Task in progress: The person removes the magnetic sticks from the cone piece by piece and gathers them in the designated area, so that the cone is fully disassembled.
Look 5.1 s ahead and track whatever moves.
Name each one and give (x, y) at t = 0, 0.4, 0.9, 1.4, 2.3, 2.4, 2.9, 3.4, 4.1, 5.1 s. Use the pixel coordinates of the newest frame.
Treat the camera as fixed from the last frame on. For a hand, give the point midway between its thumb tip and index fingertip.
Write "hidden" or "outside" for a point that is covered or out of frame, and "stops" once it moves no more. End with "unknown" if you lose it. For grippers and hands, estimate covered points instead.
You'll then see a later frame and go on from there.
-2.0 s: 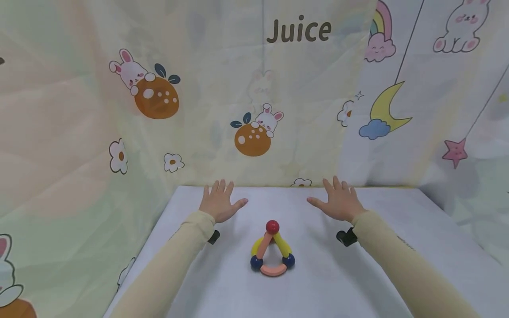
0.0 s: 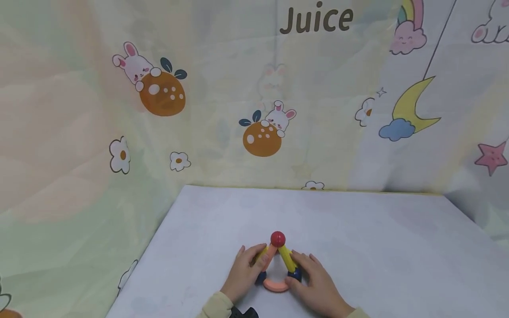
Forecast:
red magnetic ball: (278, 238) (275, 237) (267, 239) (264, 246) (260, 246) (261, 246) (291, 233) (314, 225) (317, 217) (318, 217)
straight yellow magnetic stick: (287, 258) (283, 257) (273, 261) (272, 267) (272, 278) (272, 278) (266, 269) (261, 265) (258, 263) (256, 258)
straight pink magnetic stick: (269, 257) (265, 255) (258, 254) (256, 260) (253, 260) (253, 260) (251, 261) (248, 260) (243, 255) (232, 250)
curved pink magnetic stick: (276, 286) (272, 284) (265, 287) (265, 295) (262, 296) (263, 296) (260, 295) (255, 292) (250, 289) (247, 284)
blue magnetic ball: (295, 276) (289, 277) (279, 281) (279, 286) (276, 287) (276, 287) (273, 287) (270, 286) (265, 284) (262, 283)
red magnetic ball: hidden hidden (275, 247) hidden hidden hidden (264, 252) (263, 250) (263, 250) (267, 250)
curved yellow magnetic stick: (292, 258) (290, 259) (283, 262) (281, 267) (279, 267) (278, 267) (277, 267) stops
left hand: (269, 250) (267, 249) (269, 247) (274, 251) (272, 253) (272, 253) (267, 254) (262, 249) (255, 245) (243, 240)
right hand: (288, 267) (290, 268) (286, 273) (284, 264) (259, 250) (261, 247) (290, 233) (315, 226) (320, 218) (322, 224)

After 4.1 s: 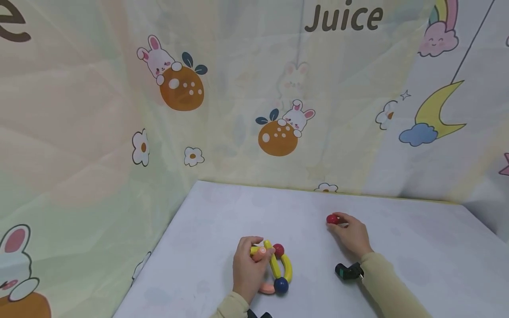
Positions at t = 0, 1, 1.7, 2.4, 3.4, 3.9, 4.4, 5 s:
straight yellow magnetic stick: (274, 263) (272, 258) (277, 257) (300, 263) (314, 277) (312, 278) (325, 269) (369, 238)
straight yellow magnetic stick: (259, 250) (261, 248) (267, 248) (269, 246) (272, 242) (268, 241) (263, 239) (260, 240)
straight pink magnetic stick: (258, 254) (247, 249) (240, 246) (240, 251) (234, 251) (238, 249) (233, 248) (230, 245)
curved pink magnetic stick: (266, 289) (262, 284) (263, 280) (269, 277) (273, 272) hidden hidden hidden
blue magnetic ball: hidden hidden (259, 259) (261, 258) (260, 252) (259, 250) (255, 248) (249, 248)
blue magnetic ball: (281, 285) (278, 284) (282, 285) (290, 278) (288, 275) (286, 274) (280, 270) (273, 271)
red magnetic ball: (278, 250) (281, 250) (285, 247) (288, 245) (290, 243) (288, 241) (283, 239) (280, 242)
curved yellow magnetic stick: (287, 266) (288, 267) (291, 261) (295, 256) (298, 258) (296, 258) (290, 255) (285, 259)
left hand: (270, 245) (258, 240) (257, 238) (238, 234) (274, 249) (295, 277) (290, 275) (285, 271)
right hand: (335, 221) (337, 227) (276, 248) (305, 257) (322, 281) (318, 282) (336, 274) (379, 241)

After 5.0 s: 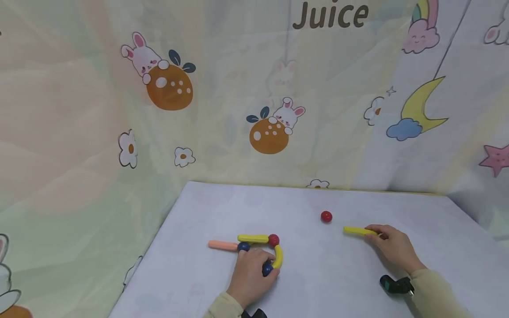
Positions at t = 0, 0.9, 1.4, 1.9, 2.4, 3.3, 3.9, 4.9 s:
straight yellow magnetic stick: (254, 238) (254, 238) (259, 235) (261, 238) (265, 235) (296, 254) (294, 263) (336, 241)
straight pink magnetic stick: (224, 246) (224, 240) (233, 228) (233, 233) (237, 232) (233, 229) (235, 228) (239, 226)
curved pink magnetic stick: hidden hidden (242, 250) (244, 254) (246, 253) (236, 254) stops
red magnetic ball: (274, 240) (274, 242) (277, 246) (280, 247) (277, 250) (272, 256) (270, 260) (271, 262)
curved yellow magnetic stick: (279, 256) (277, 259) (275, 262) (276, 268) (276, 270) (271, 265) (265, 269) (264, 271)
right hand: (369, 234) (371, 225) (325, 249) (279, 247) (274, 244) (305, 256) (305, 267) (348, 244)

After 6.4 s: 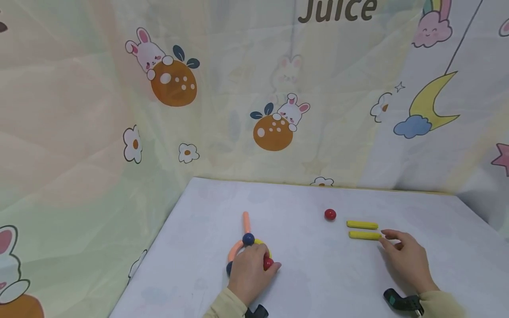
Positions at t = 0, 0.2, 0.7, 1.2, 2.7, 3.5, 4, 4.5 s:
straight pink magnetic stick: (247, 223) (252, 220) (279, 226) (306, 253) (316, 260) (365, 245) (371, 246) (371, 246)
curved pink magnetic stick: (235, 250) (236, 244) (250, 233) (273, 238) stops
blue magnetic ball: (248, 239) (251, 236) (266, 236) (284, 252) (273, 257) stops
blue magnetic ball: (230, 269) (230, 262) (236, 242) (256, 236) (255, 232) stops
red magnetic ball: (268, 263) (267, 264) hidden hidden (236, 257) stops
curved yellow magnetic stick: hidden hidden (235, 254) (248, 245) (242, 240) stops
curved yellow magnetic stick: (261, 243) (264, 244) (270, 254) (277, 267) (266, 264) stops
right hand: (384, 238) (365, 245) (326, 262) (323, 260) (326, 263) (377, 246) (386, 247) (387, 249)

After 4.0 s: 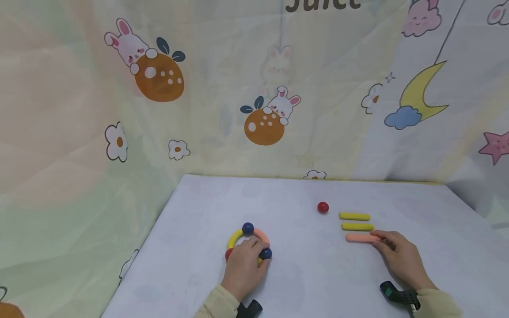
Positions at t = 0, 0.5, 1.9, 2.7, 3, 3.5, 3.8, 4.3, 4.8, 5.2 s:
curved pink magnetic stick: (262, 235) (262, 235) (296, 249) (307, 242) (306, 244) (290, 251) (282, 259) (275, 260) stops
blue magnetic ball: (266, 254) (266, 254) (295, 272) (323, 253) (322, 253) (305, 265) (298, 271) (301, 263) (303, 220) (300, 210)
blue magnetic ball: (247, 229) (247, 229) (286, 238) (289, 241) (288, 243) (272, 250) (266, 261) hidden hidden hidden
red magnetic ball: (229, 254) (229, 254) hidden (259, 242) (257, 237) (240, 240) (231, 249) (223, 252) stops
curved yellow magnetic stick: (235, 238) (235, 238) (271, 240) (273, 236) (273, 234) (253, 241) (240, 245) (237, 246) (233, 248) (230, 249)
curved yellow magnetic stick: (259, 261) (259, 261) (279, 274) (258, 265) (249, 243) (224, 248) (213, 254) (204, 257) stops
left hand: (272, 255) (272, 256) (291, 277) (264, 252) (249, 245) (269, 249) (280, 260) (275, 259) stops
right hand: (378, 240) (379, 241) (292, 275) (321, 254) (320, 254) (302, 268) (294, 275) (300, 264) (305, 222) (303, 211)

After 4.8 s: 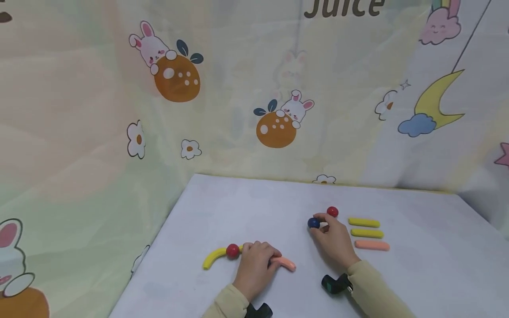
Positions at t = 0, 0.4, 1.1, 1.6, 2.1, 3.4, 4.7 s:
curved pink magnetic stick: (284, 261) (284, 262) (285, 262) (284, 262) (290, 258) (347, 254) (344, 259)
blue magnetic ball: (313, 223) (310, 213) (311, 212) (316, 215) stops
curved yellow magnetic stick: (244, 248) (241, 249) (241, 249) (241, 249) hidden hidden (258, 247)
curved yellow magnetic stick: (214, 256) (214, 256) (214, 256) (214, 256) (219, 264) (224, 263) hidden
left hand: (284, 262) (284, 262) (284, 262) (284, 262) (287, 260) (280, 256) (251, 247)
right hand: (315, 225) (313, 214) (315, 212) (301, 245) (297, 263) (355, 256) (346, 261)

